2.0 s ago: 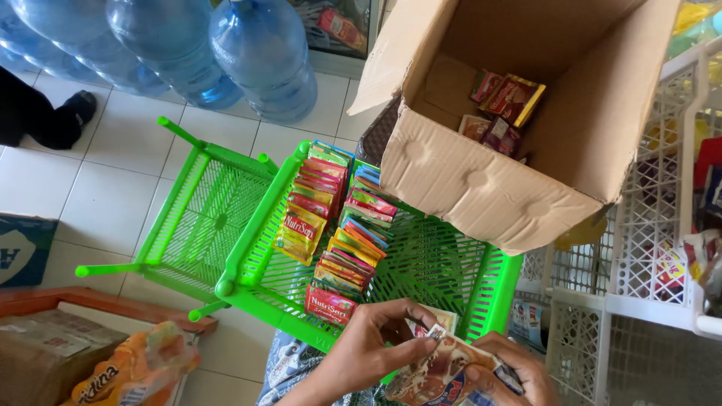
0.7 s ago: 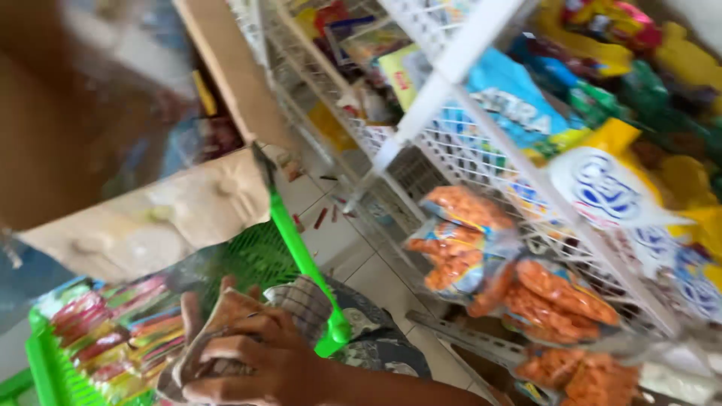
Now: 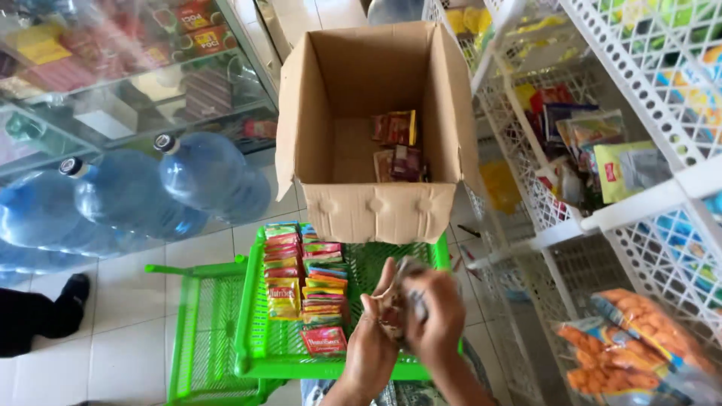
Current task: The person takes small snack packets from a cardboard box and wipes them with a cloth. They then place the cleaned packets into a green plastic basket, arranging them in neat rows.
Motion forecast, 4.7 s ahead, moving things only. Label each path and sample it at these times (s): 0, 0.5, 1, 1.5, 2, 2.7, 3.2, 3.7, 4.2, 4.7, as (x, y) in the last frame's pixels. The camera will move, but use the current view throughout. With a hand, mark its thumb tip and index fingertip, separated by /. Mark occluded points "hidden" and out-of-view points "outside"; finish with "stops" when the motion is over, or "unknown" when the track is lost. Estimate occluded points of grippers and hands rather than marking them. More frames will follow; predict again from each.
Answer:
brown and white drink sachet: (389, 310) (365, 288) (349, 294) (355, 303) (354, 290) (356, 300) (351, 283) (358, 291) (359, 301) (357, 306)
checkered cloth: (413, 284) (389, 326) (401, 303) (421, 358) (389, 339) (409, 308) (389, 323) (393, 326) (418, 313) (441, 332)
left hand: (360, 294)/(388, 262) (337, 291)/(359, 259) (321, 292)/(345, 259) (321, 291)/(351, 258) (355, 292)/(380, 267) (364, 297)/(387, 273) (362, 297)/(379, 268) (368, 300)/(392, 275) (362, 296)/(388, 273) (354, 298)/(382, 273)
right hand: (407, 297)/(406, 285) (380, 338)/(370, 323) (402, 299)/(399, 287) (418, 319)/(419, 309) (373, 352)/(374, 331) (404, 283)/(408, 278) (380, 311)/(385, 304) (381, 310)/(388, 304) (401, 290)/(408, 287) (438, 278)/(436, 280)

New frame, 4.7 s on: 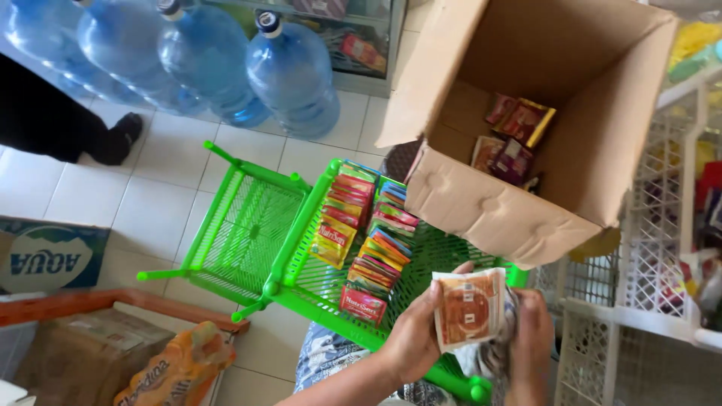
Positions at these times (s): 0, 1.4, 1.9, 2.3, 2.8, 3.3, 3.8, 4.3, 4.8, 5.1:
brown and white drink sachet: (468, 308) (463, 275) outside outside outside outside stops
checkered cloth: (491, 347) (472, 349) (679, 283) (667, 273) (670, 273) (650, 290) (550, 248) (520, 271) (525, 276) (526, 277)
open cardboard box: (525, 122) (525, 122) (525, 122) (525, 122) (525, 122) (525, 122) (530, 107) (514, 124) (522, 128) (519, 127)
left hand: (436, 280)/(470, 266) (435, 289)/(446, 257) (412, 296)/(429, 275) (388, 294)/(407, 273) (393, 290)/(414, 273) (395, 291)/(415, 272) (401, 283)/(418, 265) (391, 230)/(400, 219) (508, 156)/(506, 148) (527, 130)/(511, 92)
right hand: (517, 295)/(510, 294) (500, 322)/(499, 313) outside outside outside outside (534, 241)/(567, 218) (522, 260)/(539, 238) (524, 265)/(540, 249) (525, 266)/(540, 252)

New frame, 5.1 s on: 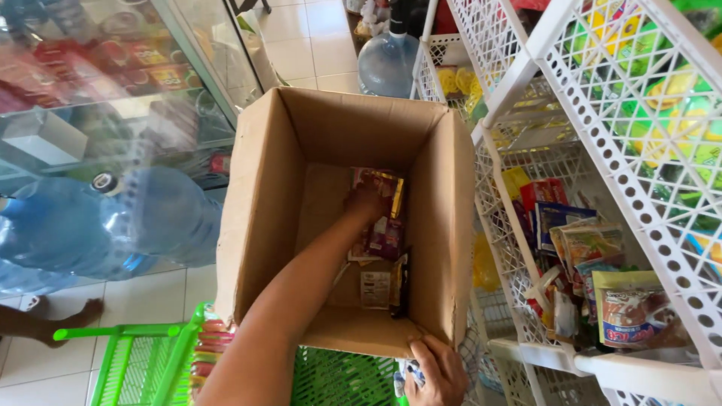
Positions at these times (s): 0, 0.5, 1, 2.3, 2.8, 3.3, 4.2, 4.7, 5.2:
checkered cloth: (413, 372) (406, 369) (413, 358) outside outside outside outside outside outside
red and yellow Good Day sachet strip: (384, 193) (392, 198) (406, 203) outside outside outside outside outside outside
open cardboard box: (350, 226) (352, 224) (348, 222) (315, 238) stops
left hand: (390, 202)/(364, 174) (400, 207)/(378, 194) (392, 200)/(380, 171) outside outside outside/(324, 377) outside/(337, 392) outside/(348, 391) outside/(304, 382)
right hand: (412, 357)/(415, 340) (409, 358)/(407, 338) (410, 348)/(418, 322) outside outside outside outside outside outside

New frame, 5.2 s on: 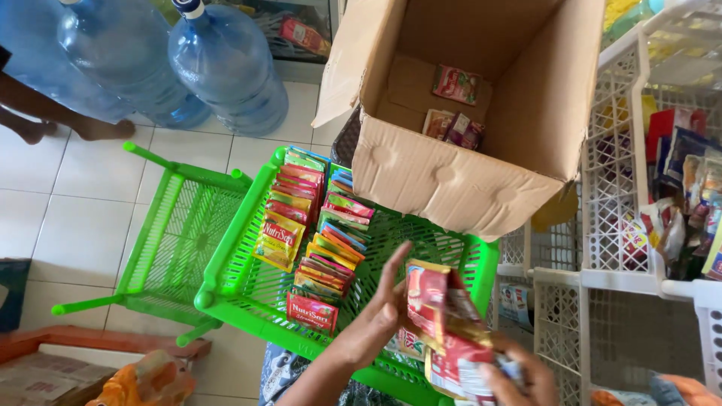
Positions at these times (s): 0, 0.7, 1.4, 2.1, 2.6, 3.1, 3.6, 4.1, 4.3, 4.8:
checkered cloth: (508, 372) (446, 356) (444, 346) (478, 350) (472, 362) (469, 348) (482, 325) (506, 315) (498, 376) (461, 372)
red and yellow Good Day sachet strip: (446, 327) (423, 286) (419, 296) (433, 281) (438, 294) (439, 290) (451, 318) (451, 346) (453, 346) (414, 367)
left hand: (384, 312)/(407, 245) (382, 267)/(442, 254) (376, 292)/(411, 249) (407, 293)/(441, 319) (406, 299)/(448, 322) (402, 294)/(446, 312) (426, 350)/(450, 310) (412, 358)/(426, 351) (414, 343)/(437, 335) (420, 310)/(458, 310)
right hand: (482, 370)/(473, 344) (458, 371)/(485, 353) (438, 341)/(446, 327) (420, 333)/(432, 320) (410, 359)/(412, 350) (439, 338)/(436, 320) (472, 318)/(483, 310) (508, 299)/(513, 281) (506, 336)/(501, 305) (430, 398)/(437, 346)

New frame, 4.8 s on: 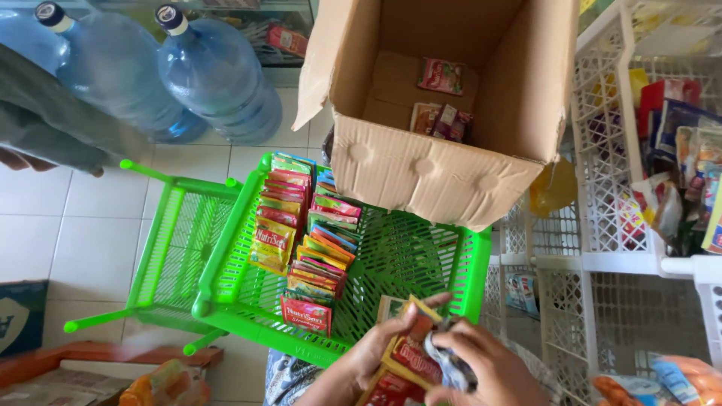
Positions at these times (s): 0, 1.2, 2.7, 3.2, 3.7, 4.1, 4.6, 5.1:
checkered cloth: (457, 361) (459, 345) (456, 348) (467, 358) (485, 348) (490, 369) (443, 354) (460, 320)
red and yellow Good Day sachet strip: (408, 359) (418, 339) (431, 302) (434, 304) (436, 322) (421, 340) (406, 327) (412, 326)
left hand: (409, 302)/(451, 299) (387, 308)/(423, 267) (401, 321)/(423, 291) (402, 319)/(423, 286) (413, 338)/(430, 300) (382, 336)/(413, 302) (400, 315)/(416, 282) (406, 333)/(405, 288)
right hand: (428, 389)/(431, 337) (472, 296)/(467, 291) (421, 338)/(423, 319) (422, 347)/(418, 323) (442, 319)/(446, 306) (485, 319)/(477, 294) (416, 367)/(425, 332) (445, 307)/(452, 295)

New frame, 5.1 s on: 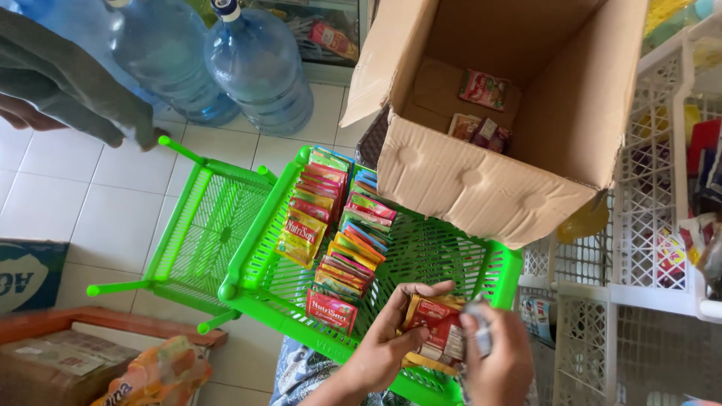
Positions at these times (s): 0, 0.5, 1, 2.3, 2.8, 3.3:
checkered cloth: (481, 333) (462, 352) (470, 349) hidden hidden hidden
red and yellow Good Day sachet strip: (435, 332) (424, 307) (421, 322) (312, 270) (305, 275) (398, 344)
left hand: (429, 338)/(433, 293) (453, 363)/(423, 265) (426, 344)/(422, 309) (305, 268)/(307, 259) (300, 265)/(309, 252) (366, 333)/(399, 309)
right hand: (466, 318)/(475, 307) (422, 342)/(451, 317) (444, 343)/(476, 312) unknown

